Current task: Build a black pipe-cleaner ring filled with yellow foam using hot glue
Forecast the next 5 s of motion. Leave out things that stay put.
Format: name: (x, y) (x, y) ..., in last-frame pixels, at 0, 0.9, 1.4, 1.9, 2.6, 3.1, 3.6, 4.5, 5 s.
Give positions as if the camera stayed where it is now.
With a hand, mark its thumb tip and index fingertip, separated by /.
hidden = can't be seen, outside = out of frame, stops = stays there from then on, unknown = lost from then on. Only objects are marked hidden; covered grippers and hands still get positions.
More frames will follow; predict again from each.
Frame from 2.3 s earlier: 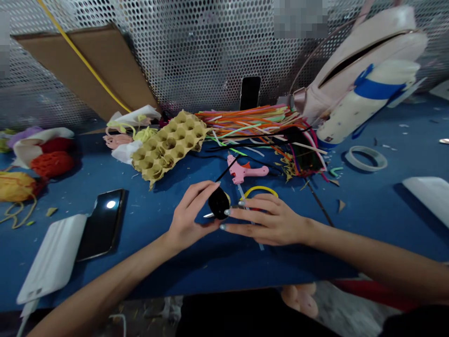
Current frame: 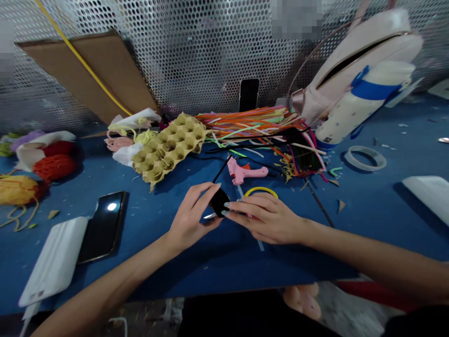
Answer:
black pipe-cleaner ring on yellow cup: (219, 201) (202, 181) (202, 181) (202, 181) (205, 186) (205, 184) (206, 186) stops
scissors with red and yellow handles: (248, 208) (248, 208) (271, 223) (314, 270) (254, 208) (259, 217) (257, 217) (257, 220) (257, 222)
left hand: (217, 210)/(223, 186) (207, 191)/(200, 168) (207, 191)/(201, 167) (209, 191)/(202, 167) (210, 196)/(205, 170) (209, 195)/(204, 168) (211, 198)/(207, 170) (212, 200)/(206, 173) (211, 201)/(205, 174)
right hand: (250, 222)/(226, 215) (267, 212)/(257, 202) (308, 233)/(300, 231) (337, 284)/(328, 274) (264, 210)/(257, 234) (265, 216)/(275, 243) (262, 216)/(267, 242) unknown

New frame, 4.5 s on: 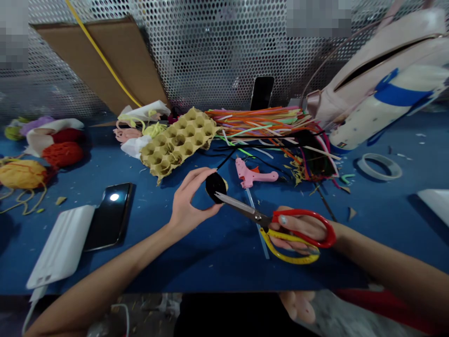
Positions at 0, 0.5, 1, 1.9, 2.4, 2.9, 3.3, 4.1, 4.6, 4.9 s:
scissors with red and yellow handles: (268, 223) (268, 225) (268, 224) (268, 225) (265, 226) (264, 227) (267, 220) (260, 202) (259, 198) (263, 196)

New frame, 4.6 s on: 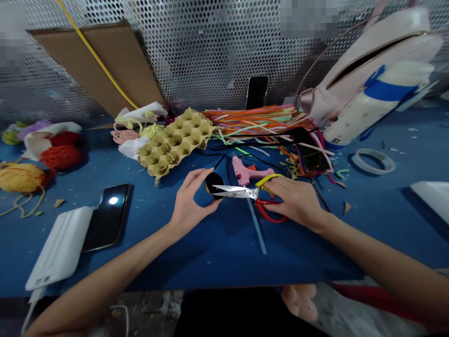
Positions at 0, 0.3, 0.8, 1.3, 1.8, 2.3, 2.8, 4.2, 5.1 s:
black pipe-cleaner ring on yellow cup: (214, 185) (215, 186) (216, 187) (216, 186) (215, 185) (205, 176) (201, 172) stops
scissors with red and yellow handles: (256, 195) (259, 193) (262, 192) (264, 191) (264, 192) (263, 195) (254, 199) (253, 204) (253, 205)
left hand: (216, 195)/(216, 170) (218, 195)/(216, 170) (218, 196)/(218, 171) (218, 197)/(217, 172) (218, 195)/(216, 170) (212, 186)/(204, 162) (209, 183)/(201, 159) stops
right hand: (261, 197)/(263, 189) (263, 196)/(266, 186) (266, 194)/(269, 184) (268, 193)/(268, 187) (266, 194)/(271, 198) (267, 195)/(262, 190) (263, 198)/(257, 190) (261, 213)/(270, 206) (259, 215)/(270, 209)

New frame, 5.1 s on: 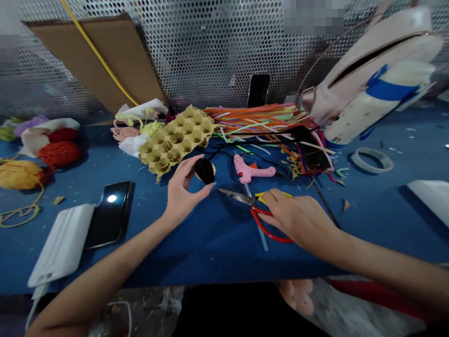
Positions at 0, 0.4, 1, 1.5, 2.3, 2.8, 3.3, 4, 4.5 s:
right hand: (260, 212)/(271, 207) (271, 205)/(267, 204) (267, 204)/(270, 205) (266, 204)/(272, 204) (262, 203)/(271, 203) (264, 205)/(272, 203) (265, 206)/(271, 201) (263, 206)/(269, 202) (264, 203)/(268, 198)

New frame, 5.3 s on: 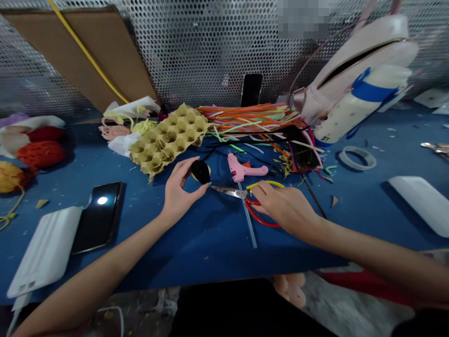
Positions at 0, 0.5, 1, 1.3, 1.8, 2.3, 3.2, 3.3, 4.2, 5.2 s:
right hand: (260, 197)/(262, 197) (257, 202)/(260, 197) (260, 204)/(264, 197) (259, 205)/(263, 197) (256, 207)/(260, 200) (250, 202)/(257, 195) (258, 207)/(263, 200) (257, 206)/(262, 200) (258, 204)/(260, 195) (257, 202)/(263, 194)

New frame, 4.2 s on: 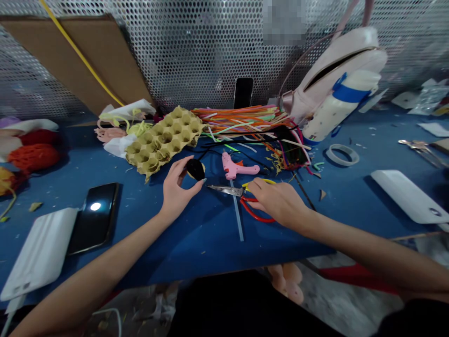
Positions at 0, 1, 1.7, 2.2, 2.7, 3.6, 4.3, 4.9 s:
scissors with red and yellow handles: (243, 193) (244, 191) (244, 185) (245, 188) (244, 192) (249, 190) (268, 188) (286, 187)
right hand: (252, 200)/(253, 191) (251, 197)/(256, 191) (251, 186)/(253, 181) (253, 190)/(257, 186) (250, 197)/(255, 190) (254, 195)/(259, 189) unknown

